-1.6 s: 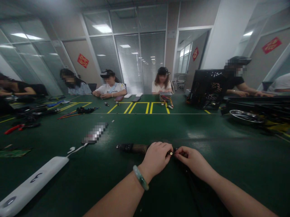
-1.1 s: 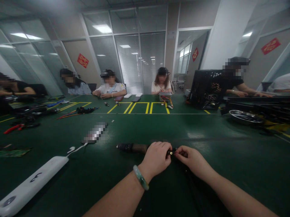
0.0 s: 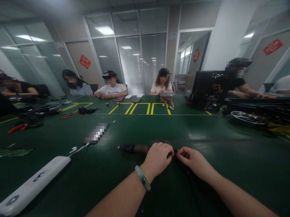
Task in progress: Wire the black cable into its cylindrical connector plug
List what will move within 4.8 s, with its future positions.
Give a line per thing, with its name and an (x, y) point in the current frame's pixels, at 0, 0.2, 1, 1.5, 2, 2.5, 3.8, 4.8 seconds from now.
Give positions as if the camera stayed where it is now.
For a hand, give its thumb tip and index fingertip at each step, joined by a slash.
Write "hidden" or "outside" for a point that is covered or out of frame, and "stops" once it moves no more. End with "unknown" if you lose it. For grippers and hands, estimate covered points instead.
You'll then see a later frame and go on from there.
black cable: (191, 179) (191, 179) (192, 181) (191, 178) (191, 179) (191, 178) (195, 185) (201, 206)
left hand: (172, 156)/(174, 155) (173, 156)/(173, 155) (176, 161)/(176, 160) (175, 156)/(174, 154) (174, 156)/(174, 154) (174, 156)/(174, 153) (173, 157)/(174, 155) (173, 157)/(177, 151)

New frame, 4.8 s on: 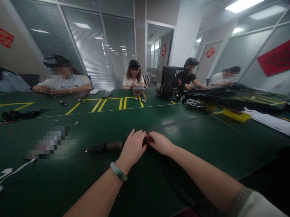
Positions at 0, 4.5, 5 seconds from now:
black cable: (166, 172) hidden (159, 159)
left hand: (145, 144)/(148, 137) (147, 139)/(146, 125) (135, 132)/(136, 125)

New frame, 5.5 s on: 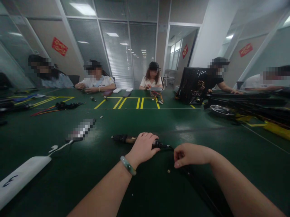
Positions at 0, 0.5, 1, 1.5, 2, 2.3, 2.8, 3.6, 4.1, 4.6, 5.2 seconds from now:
black cable: (188, 174) (182, 167) (178, 167) (178, 169) (179, 169) (179, 171) (178, 162) (175, 165) stops
left hand: (161, 149)/(159, 139) (158, 144)/(158, 137) (157, 144)/(156, 140) (158, 145)/(158, 143) (157, 146)/(158, 143) (158, 146)/(158, 144) (158, 146)/(158, 143) (159, 147)/(159, 144) (159, 147)/(159, 145) (160, 147)/(159, 145) (159, 145)/(159, 143)
right hand: (176, 164)/(176, 161) (170, 148)/(171, 151) (171, 137)/(169, 139) (168, 144)/(170, 144) (169, 157)/(173, 158) (166, 158)/(167, 158) (167, 142)/(167, 143) (164, 147)/(163, 147) (163, 147)/(162, 149) (166, 146)/(164, 148) (165, 144)/(164, 146)

